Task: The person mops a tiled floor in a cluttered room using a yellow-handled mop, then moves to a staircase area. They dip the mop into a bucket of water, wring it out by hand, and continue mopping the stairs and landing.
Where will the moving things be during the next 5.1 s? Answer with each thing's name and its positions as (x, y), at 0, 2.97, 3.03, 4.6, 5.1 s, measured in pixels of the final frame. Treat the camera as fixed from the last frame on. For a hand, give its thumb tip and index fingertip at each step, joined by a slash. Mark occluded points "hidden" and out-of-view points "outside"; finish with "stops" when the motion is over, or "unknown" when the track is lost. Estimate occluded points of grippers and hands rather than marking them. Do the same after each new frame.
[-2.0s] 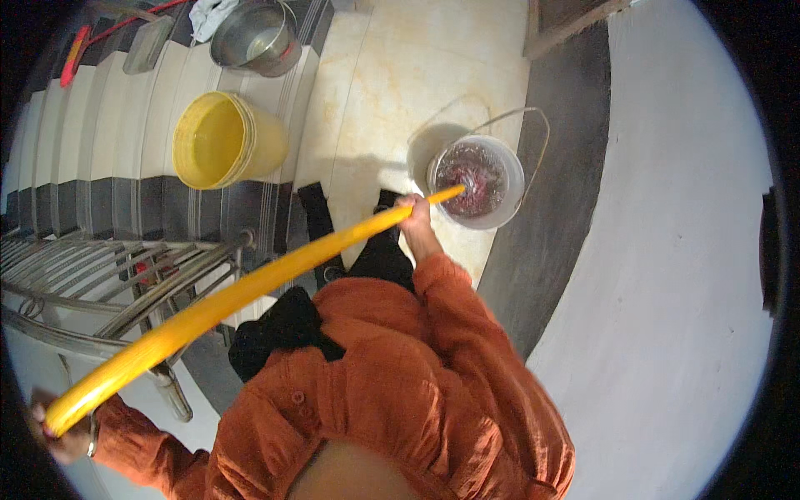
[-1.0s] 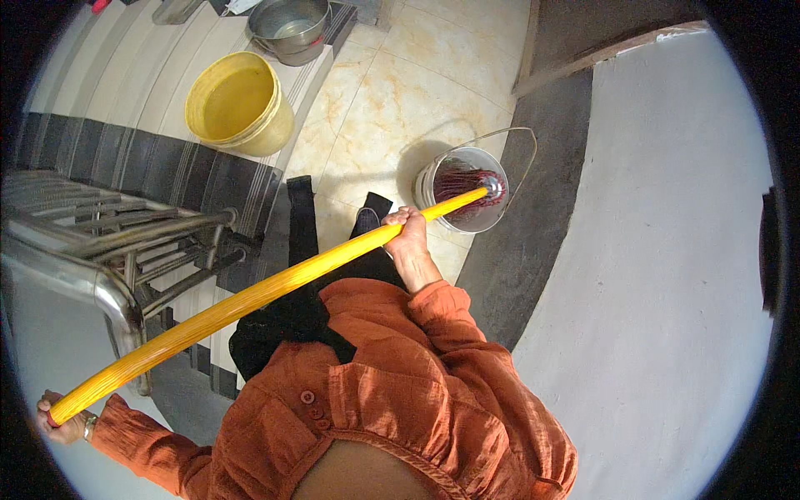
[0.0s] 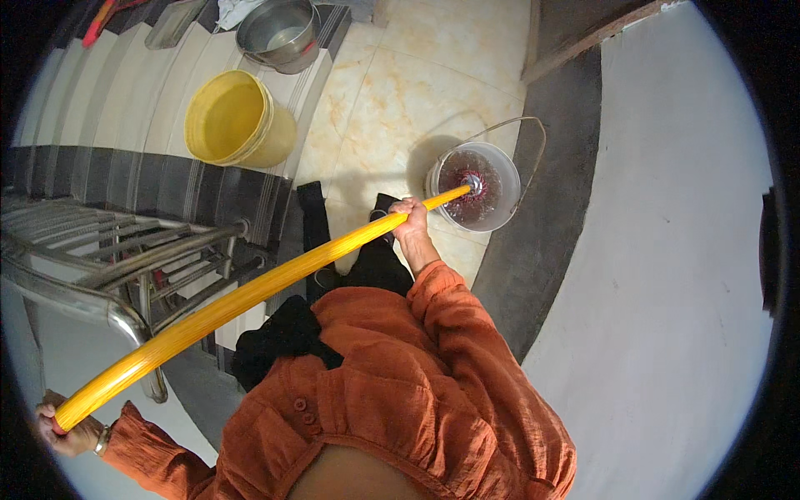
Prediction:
yellow-handled string mop: (368, 232) (346, 187) (352, 183) (345, 210) (326, 207)
right hand: (407, 197)/(411, 205) (396, 180)/(400, 188) (401, 179)/(405, 186) (382, 179)/(387, 194) (365, 178)/(373, 196)

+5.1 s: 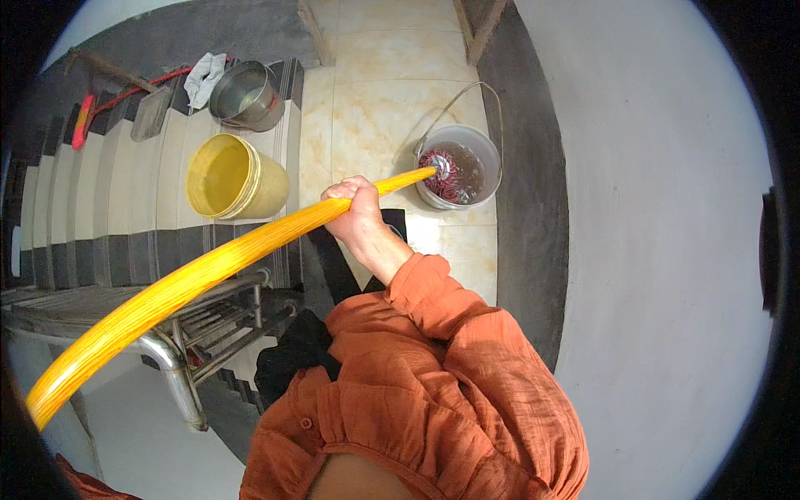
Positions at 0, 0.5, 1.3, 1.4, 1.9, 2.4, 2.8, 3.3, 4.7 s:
yellow-handled string mop: (319, 215) (320, 149) (354, 188) (352, 190) (343, 198) (346, 197) (343, 205) (366, 206) (391, 244)
right hand: (347, 178)/(359, 192) (341, 130)/(345, 139) (317, 175)/(320, 181) (317, 178)/(318, 184) (402, 228)/(392, 233) (423, 240)/(417, 242) (440, 255)/(434, 254) (448, 219)/(440, 219) (428, 159)/(422, 167)

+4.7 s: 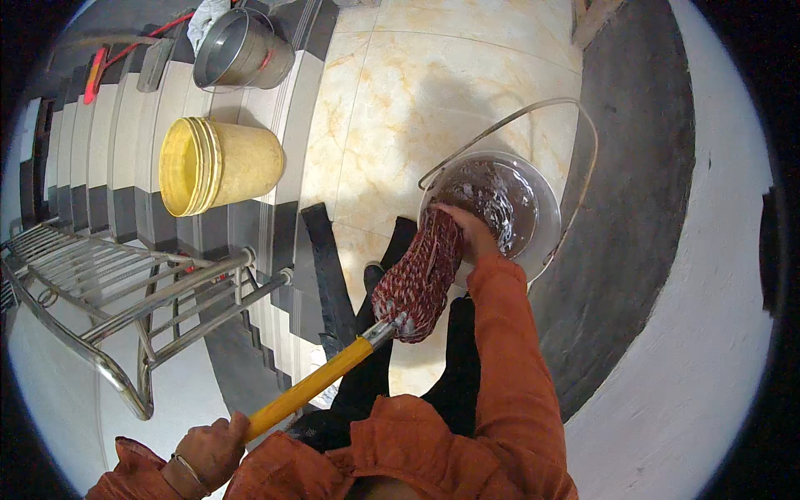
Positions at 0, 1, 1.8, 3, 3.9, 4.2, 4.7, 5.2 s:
yellow-handled string mop: (275, 412) (243, 450) (269, 445) (267, 388) (267, 403) (275, 386) (272, 384) (267, 391)
left hand: (242, 445)/(237, 428) outside/(227, 489) (250, 471)/(245, 461) (244, 419)/(235, 394) (238, 439)/(241, 430) (236, 413)/(241, 400) (255, 433)/(238, 408) (257, 452)/(260, 446)
right hand: (448, 207)/(437, 212) (508, 205)/(496, 198) (517, 192)/(511, 191) (505, 188)/(508, 186) (514, 194)/(511, 190) (493, 185)/(496, 177) (518, 189)/(520, 183) (536, 205)/(526, 192)

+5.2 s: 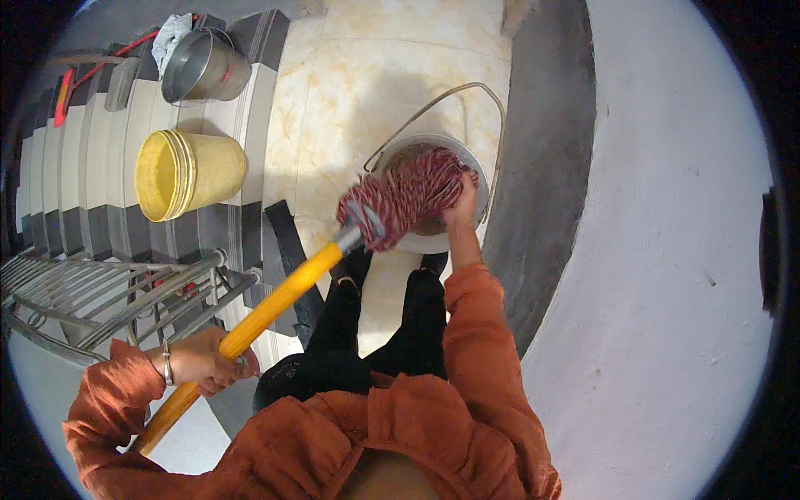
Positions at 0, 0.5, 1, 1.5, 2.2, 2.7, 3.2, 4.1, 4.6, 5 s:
yellow-handled string mop: (256, 322) (262, 320) (273, 313) (282, 315) (311, 329) (314, 327) (321, 321) (313, 299) stops
left hand: (251, 379)/(253, 377) (237, 347)/(238, 344) (257, 333)/(258, 324) (268, 332)/(265, 326) (316, 324)/(328, 334) (322, 340)/(318, 344) (320, 337)/(318, 332) (310, 312)/(308, 304) stops
right hand: (462, 171)/(453, 163) (436, 169)/(435, 161) (418, 182)/(423, 175) (410, 190)/(417, 189) (434, 196)/(436, 194) (435, 168)/(434, 170) (404, 193)/(410, 184) (424, 177)/(428, 179) (413, 176)/(424, 170) (431, 173)/(434, 174)

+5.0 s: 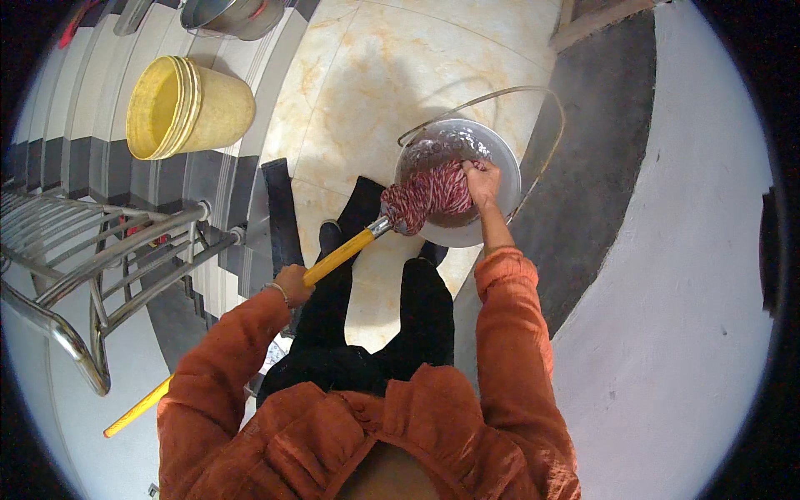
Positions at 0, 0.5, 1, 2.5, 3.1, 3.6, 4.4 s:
yellow-handled string mop: (312, 275) (260, 339) (300, 326) (337, 303) (338, 303) stops
left hand: (312, 290)/(307, 283) (252, 364)/(277, 364) (308, 344)/(307, 345) (338, 319)/(333, 313) (339, 318)/(335, 312) stops
right hand: (468, 164)/(469, 166) (523, 175)/(515, 164) (497, 159)/(493, 159) (420, 175)/(424, 168) (421, 172)/(427, 164) (421, 168)/(430, 165) (428, 166)/(436, 164)

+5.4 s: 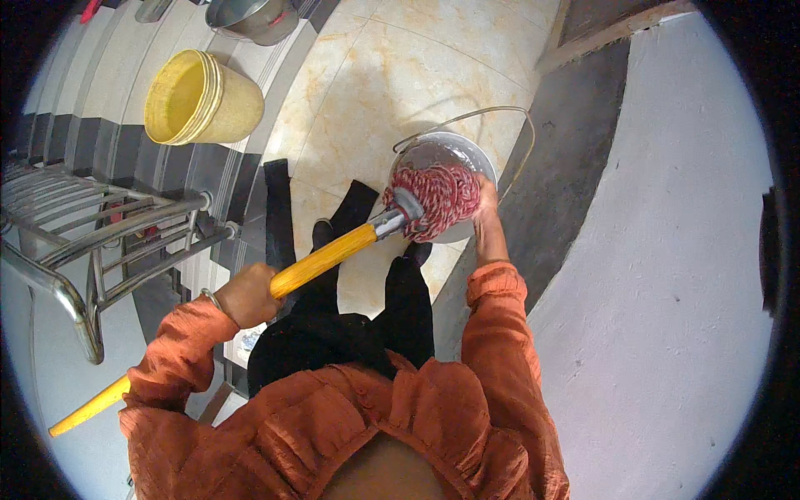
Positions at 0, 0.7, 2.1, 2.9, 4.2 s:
yellow-handled string mop: (288, 280) (289, 317) (424, 330) (385, 382) (338, 466)
left hand: (279, 295)/(276, 291) (293, 338)/(288, 351) (417, 318)/(419, 324) (372, 373)/(377, 375) (319, 458)/(322, 460)
right hand: (473, 173)/(466, 172) (456, 156)/(454, 150) (339, 152)/(334, 158) (261, 292)/(266, 291) (274, 452)/(274, 455)

